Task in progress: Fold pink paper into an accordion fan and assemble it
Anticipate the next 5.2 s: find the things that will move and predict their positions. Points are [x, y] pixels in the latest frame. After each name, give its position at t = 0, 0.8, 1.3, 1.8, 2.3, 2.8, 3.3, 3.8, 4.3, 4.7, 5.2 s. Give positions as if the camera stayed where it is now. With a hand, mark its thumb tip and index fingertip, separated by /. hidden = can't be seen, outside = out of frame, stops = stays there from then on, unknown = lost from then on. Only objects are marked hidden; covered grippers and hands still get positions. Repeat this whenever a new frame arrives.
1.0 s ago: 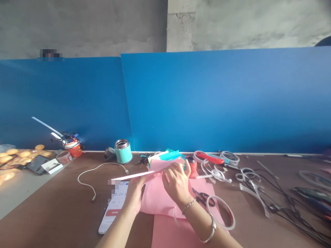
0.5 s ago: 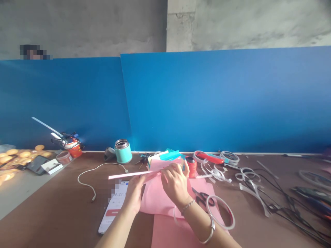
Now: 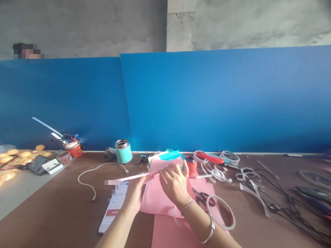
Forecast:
left hand: [150, 173]/[154, 171] [146, 171]/[149, 171] stops
right hand: [163, 173]/[160, 174] [165, 169]/[162, 171] [165, 177]/[164, 176] [167, 182]/[163, 181] [166, 177]/[163, 179] [162, 176]/[159, 175] [162, 178]/[158, 180] [164, 178]/[158, 180] [163, 178]/[159, 180] [164, 178]/[159, 180] [164, 177]/[158, 176]

